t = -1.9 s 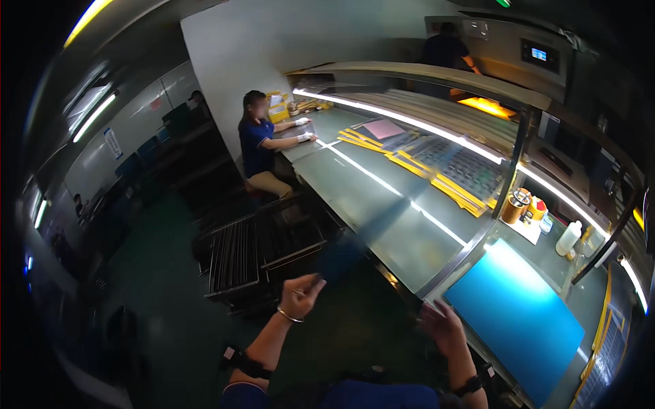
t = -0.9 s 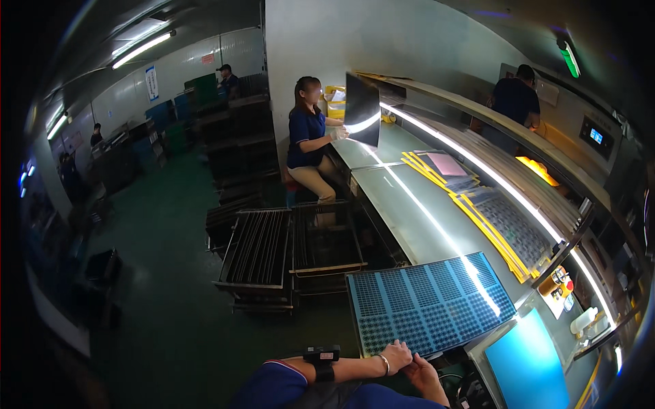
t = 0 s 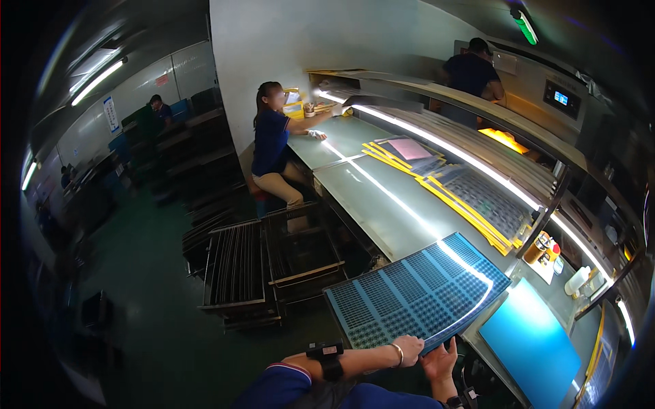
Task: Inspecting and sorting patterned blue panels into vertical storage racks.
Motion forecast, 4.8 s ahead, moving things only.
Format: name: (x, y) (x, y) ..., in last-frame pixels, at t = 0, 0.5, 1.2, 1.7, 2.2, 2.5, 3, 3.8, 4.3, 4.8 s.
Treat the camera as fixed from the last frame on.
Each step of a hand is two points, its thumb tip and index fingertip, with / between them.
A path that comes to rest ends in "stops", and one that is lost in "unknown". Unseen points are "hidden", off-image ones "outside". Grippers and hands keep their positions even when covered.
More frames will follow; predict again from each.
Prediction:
plain blue panel: (420, 297) (435, 309) hidden hidden hidden hidden hidden hidden outside outside
transparent film with black pattern: (418, 293) (424, 296) (427, 274) (419, 275) (405, 256) (411, 256) (412, 258) (435, 274) (427, 271) (477, 287)
left hand: (413, 355)/(415, 349) (429, 343)/(430, 343) (379, 291)/(379, 287) (371, 276)/(368, 275) (361, 245)/(360, 246) (369, 244)/(367, 244) (371, 245)/(368, 245) (409, 285)/(406, 281) (410, 299)/(409, 290) (401, 305)/(405, 294)
right hand: (455, 337)/(435, 331) (451, 335)/(454, 328) unknown

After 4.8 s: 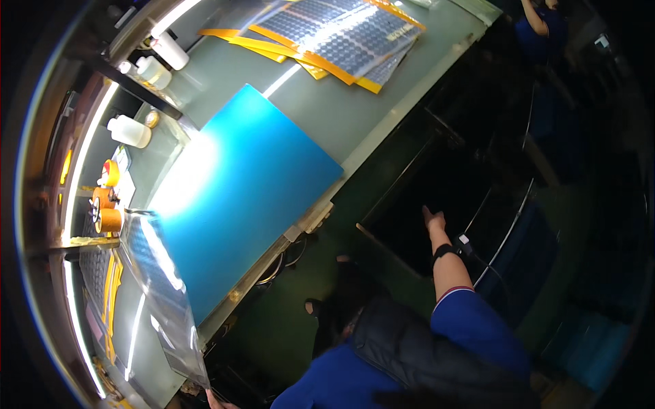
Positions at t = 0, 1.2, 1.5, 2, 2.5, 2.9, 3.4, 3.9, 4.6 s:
transparent film with black pattern: (164, 291) (230, 271) (235, 281) (206, 251) (223, 229) (222, 224) (262, 184) (219, 243) (214, 233)
left hand: (217, 386)/(207, 386) (245, 367)/(243, 357) (232, 358)/(222, 365) (183, 346)/(170, 332) (202, 336)/(183, 320) (203, 336)/(183, 315) unknown
right hand: (423, 209)/(436, 212) (363, 203)/(335, 229) (354, 201)/(350, 197) (326, 139)/(324, 133) (356, 125)/(353, 113) (357, 125)/(355, 113) (358, 124)/(355, 112) (323, 148)/(322, 129) (257, 103)/(257, 91)

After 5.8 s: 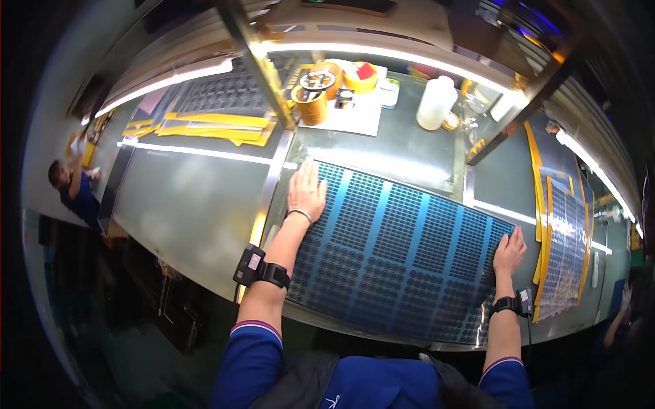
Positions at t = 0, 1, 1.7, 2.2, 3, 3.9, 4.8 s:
transparent film with black pattern: (397, 256) (439, 269) (404, 252) (388, 226) (388, 226) (385, 239) (308, 187)
plain blue panel: (397, 256) (397, 256) (397, 256) (397, 256) (397, 256) (369, 272) (281, 230)
left hand: (327, 184)/(316, 164) (302, 155)/(300, 143) (318, 170)/(304, 146) (300, 245)/(274, 223) (308, 261)/(284, 238) (314, 357)/(327, 339) (248, 371)/(279, 337)
right hand: (508, 237)/(518, 228) (472, 339)/(498, 315) (496, 244)/(512, 231) (502, 280)/(513, 269) (454, 324)/(458, 308) outside unknown

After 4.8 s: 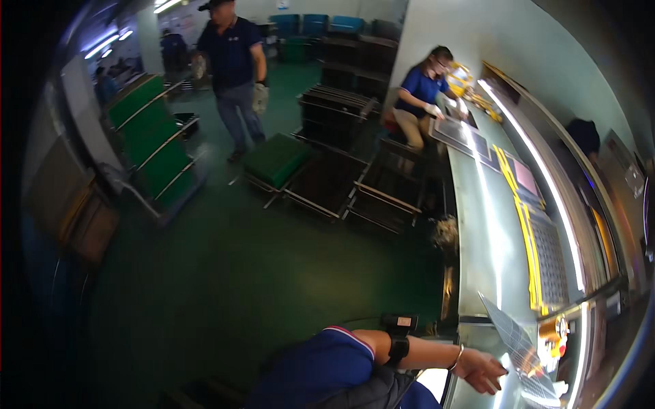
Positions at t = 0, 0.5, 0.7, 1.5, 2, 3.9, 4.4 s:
transparent film with black pattern: (520, 353) (502, 291) (551, 309) hidden hidden hidden hidden
plain blue panel: (520, 353) (502, 291) (552, 310) hidden hidden hidden hidden
left hand: (504, 370)/(506, 375) (466, 363)/(466, 359) (452, 348)/(455, 349) (444, 339)/(451, 345) (451, 355)/(449, 359) (412, 372)/(412, 367) (408, 373)/(408, 367)

